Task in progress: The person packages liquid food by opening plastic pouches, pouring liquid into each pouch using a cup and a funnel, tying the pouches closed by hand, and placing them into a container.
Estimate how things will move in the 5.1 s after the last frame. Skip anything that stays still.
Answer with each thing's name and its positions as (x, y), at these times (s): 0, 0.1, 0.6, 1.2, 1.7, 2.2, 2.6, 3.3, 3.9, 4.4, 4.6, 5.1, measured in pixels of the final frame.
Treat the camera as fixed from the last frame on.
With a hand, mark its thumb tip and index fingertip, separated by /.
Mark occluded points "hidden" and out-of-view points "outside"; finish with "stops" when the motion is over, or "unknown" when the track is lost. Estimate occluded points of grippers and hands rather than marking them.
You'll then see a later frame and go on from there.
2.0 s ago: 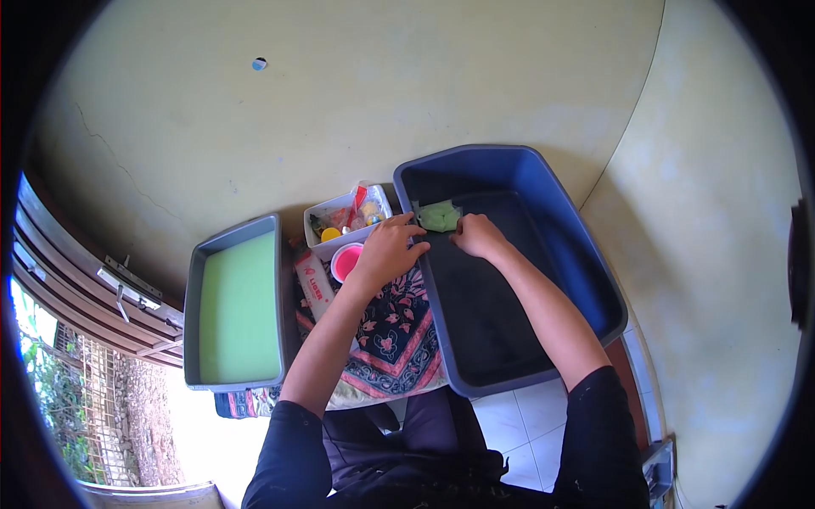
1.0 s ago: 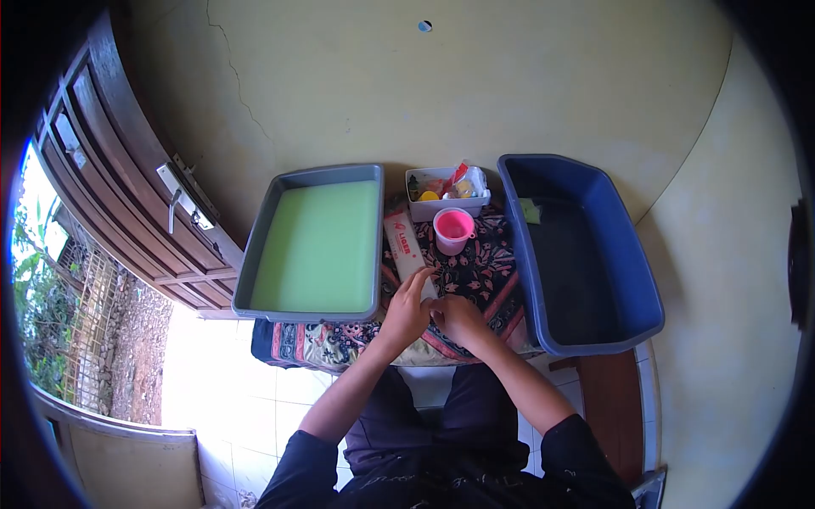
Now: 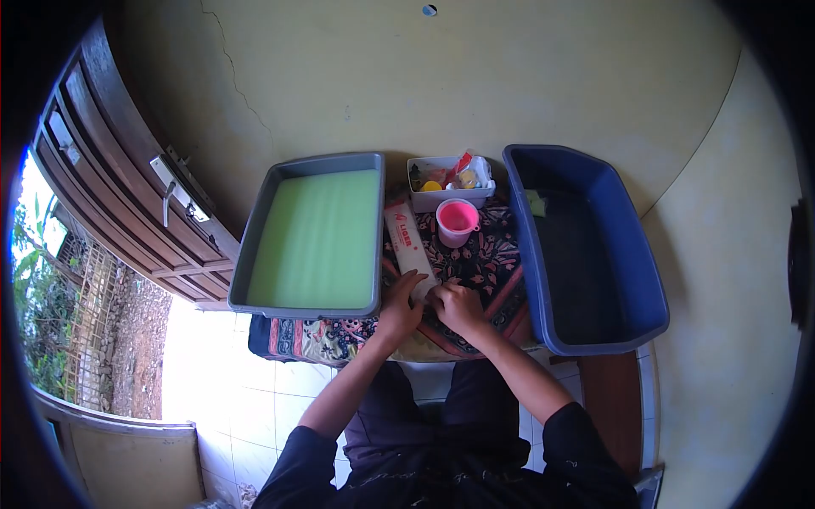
clear plastic pouch: hidden hidden hidden hidden hidden hidden (430, 286) (454, 299) (445, 280) (444, 290) (437, 292) (433, 300)
left hand: (417, 302)/(424, 275) (418, 300)/(420, 273) (416, 291)/(416, 275) (418, 294)/(417, 281) (417, 292)/(417, 281) (421, 297)/(425, 278) (424, 293)/(427, 279) (425, 274)/(437, 252) (430, 274)/(450, 267) (418, 270)/(428, 263) (418, 275)/(423, 274) (418, 279)/(423, 278)
right hand: (432, 299)/(432, 294) (432, 300)/(430, 294) (429, 300)/(427, 293) (432, 298)/(427, 291) (433, 295)/(429, 291) (431, 285)/(434, 282) (435, 289)/(435, 281) (481, 322)/(470, 321) (472, 294)/(483, 264) (465, 281)/(465, 275) (457, 287)/(457, 283) (478, 236)/(476, 219)

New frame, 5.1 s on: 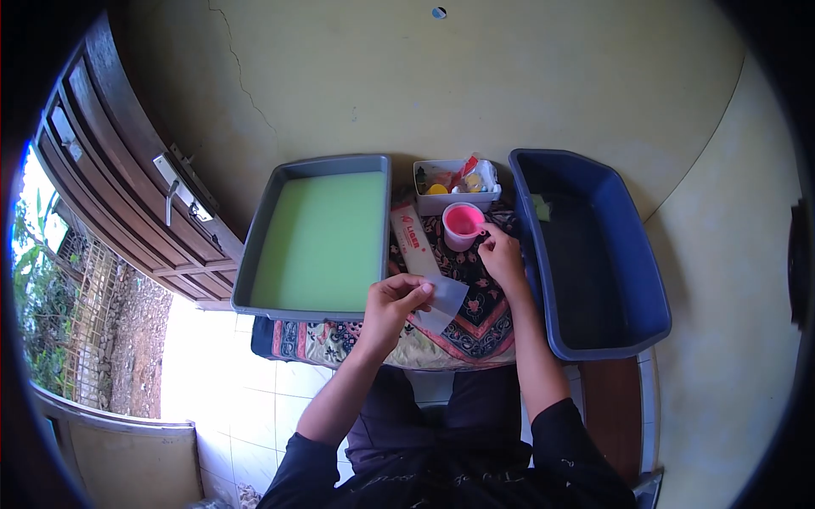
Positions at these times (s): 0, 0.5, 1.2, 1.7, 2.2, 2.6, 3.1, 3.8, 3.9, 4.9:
clear plastic pouch: (441, 304) (440, 302) (432, 289) (431, 290) (430, 287) (429, 290) (428, 292) (444, 302) (442, 302) (430, 300)
pink funnel: (463, 221) (463, 218) (471, 217) (471, 222) (476, 208) (476, 249) (467, 250) (456, 251) (452, 250) (414, 239)
left hand: (426, 283)/(430, 282) (423, 281)/(428, 280) (418, 275)/(415, 272) (416, 276)/(414, 273) (417, 273)/(415, 272) (420, 272)/(416, 271) (419, 276)/(416, 276) (447, 290)/(444, 271) (447, 290)/(446, 271) (417, 269)/(421, 260)
right hand: (484, 240)/(483, 223) (475, 229)/(473, 225) (476, 231)/(479, 228) (470, 236)/(476, 233) (488, 228)/(493, 226) (506, 271)/(511, 266) (493, 272)/(499, 268) (471, 275)/(480, 267) (468, 275)/(476, 267) (487, 228)/(489, 236)

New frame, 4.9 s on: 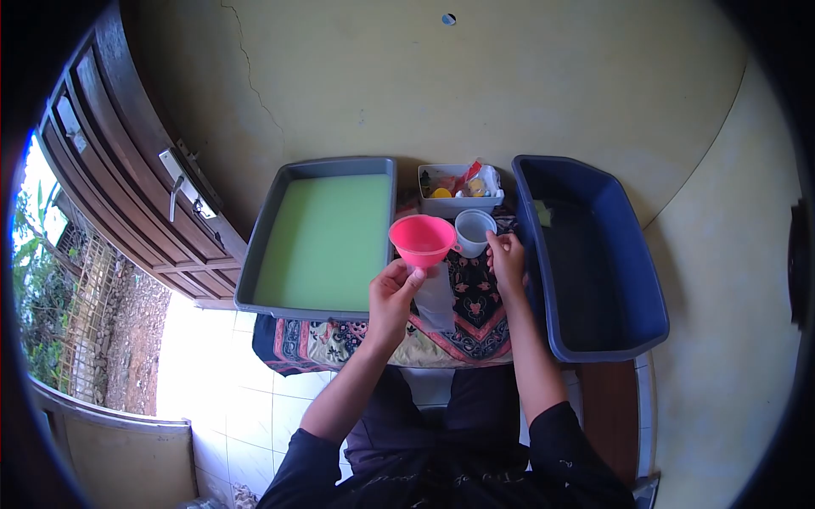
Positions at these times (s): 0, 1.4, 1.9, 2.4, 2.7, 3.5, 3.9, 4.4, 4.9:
clear plastic pouch: (436, 300) (438, 302) (442, 302) (422, 286) (360, 237) (316, 270) (321, 272) (354, 271) (352, 272)
pink funnel: (422, 241) (435, 238) (436, 245) (403, 220) (303, 176) (256, 208) (277, 206) (339, 206) (336, 204)
translucent plastic cup: (474, 233) (465, 168) (454, 178) (479, 162) (396, 196) (354, 240) (349, 208) (347, 129) (324, 135)
left hand: (423, 269)/(427, 261) (433, 270)/(432, 252) (436, 275)/(436, 257) (406, 254)/(407, 234) (323, 209)/(326, 196) (272, 236)/(278, 222) (289, 235)/(297, 222) (342, 236)/(347, 225) unknown
right hand: (490, 231)/(492, 240) (489, 203)/(496, 211) (472, 228)/(490, 229) (498, 193)/(501, 208) (419, 207)/(426, 217) (365, 255)/(373, 253) (370, 208)/(380, 216) (379, 136)/(384, 150) (365, 140)/(377, 154)

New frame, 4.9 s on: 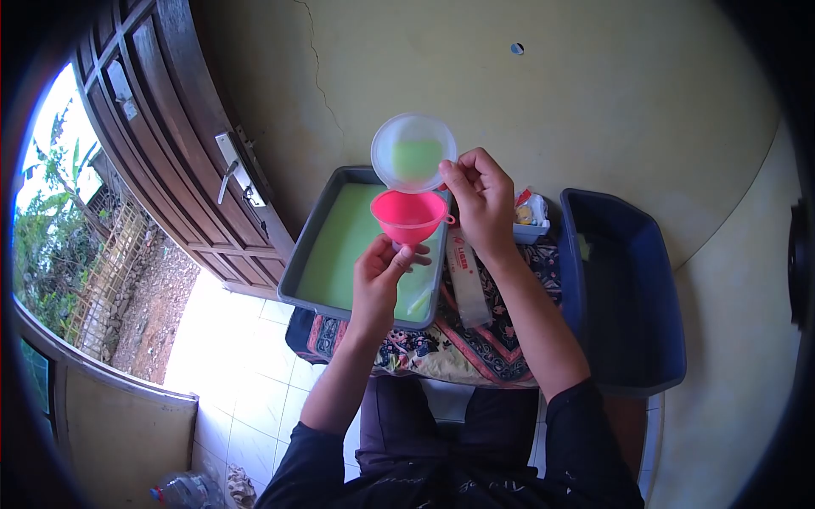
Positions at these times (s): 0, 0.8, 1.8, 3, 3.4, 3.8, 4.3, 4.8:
clear plastic pouch: (412, 283) (410, 284) (413, 286) (411, 273) (437, 264) (474, 286) (485, 304) (488, 304)
pink funnel: (405, 216) (402, 213) (403, 215) (384, 197) (414, 176) (470, 214) (486, 245) (493, 249)
translucent plastic cup: (414, 153) (413, 154) (410, 157) (458, 152) (501, 161) (537, 224) (514, 259) (521, 263)
right hand: (445, 162)/(454, 177) (444, 165)/(450, 179) (441, 174)/(452, 187) (489, 162)/(487, 178) (525, 170)/(527, 186) (548, 232)/(546, 244) (519, 263)/(519, 272) (529, 270)/(547, 257)

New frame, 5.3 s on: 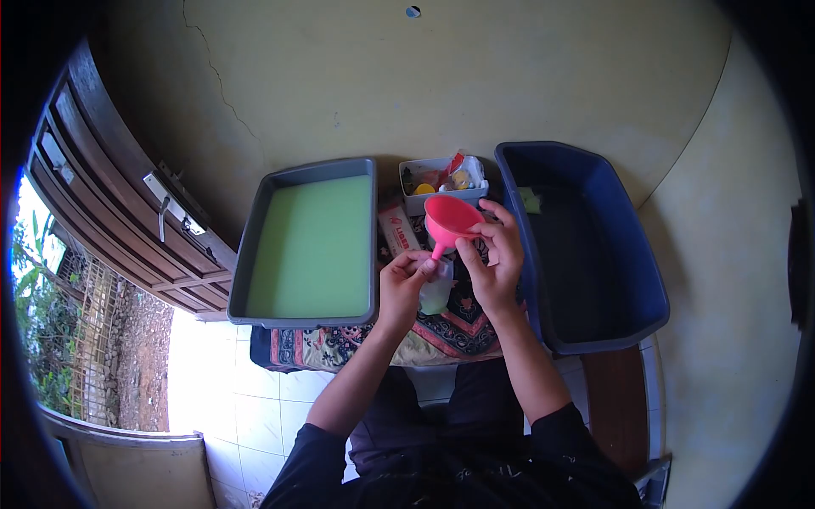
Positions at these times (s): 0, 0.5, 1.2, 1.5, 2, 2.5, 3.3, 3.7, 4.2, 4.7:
clear plastic pouch: (436, 290) (432, 288) (433, 285) (438, 297) (427, 282) (430, 288) (444, 282) (450, 280) (442, 290) (442, 287)
left hand: (432, 261)/(433, 257) (427, 264)/(427, 265) (413, 262)/(432, 260) (427, 279)/(460, 294) (424, 269)/(435, 290) (433, 276)/(441, 289) (440, 285)/(438, 293) (446, 294)/(446, 292) (443, 305)/(443, 295) (442, 300)/(443, 290)
right hand: (458, 241)/(470, 231) (453, 233)/(460, 224) (440, 272)/(440, 266) (448, 268)/(446, 268) (456, 273)/(443, 246) (443, 276)/(440, 275) (469, 255)/(464, 275) (448, 272)/(450, 271) (449, 285)/(456, 288) (444, 287)/(451, 291)

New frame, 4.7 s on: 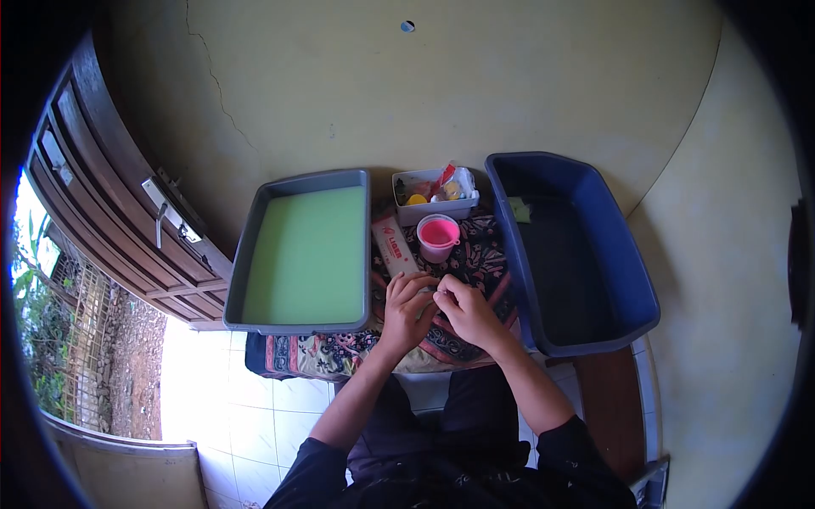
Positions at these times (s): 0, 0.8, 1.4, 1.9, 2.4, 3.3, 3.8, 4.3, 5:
clear plastic pouch: (434, 293) (439, 301) (434, 303) (436, 300) (442, 309) (448, 308) (454, 304) (457, 297) (464, 308)
left hand: (435, 305)/(435, 296) (448, 299)/(445, 292) (444, 293)/(443, 291) (448, 294)/(442, 285) (452, 291)/(447, 282) (454, 286)/(453, 283) (463, 286)/(456, 280) (460, 284)/(465, 275) (475, 299)/(474, 291)
right hand: (437, 293)/(443, 296) (450, 302)/(453, 300) (451, 292)/(452, 289) (452, 294)/(456, 286) (458, 289)/(460, 274) (464, 285)/(463, 286) (468, 286)/(469, 287) (468, 277)/(469, 280) (473, 298)/(472, 305)

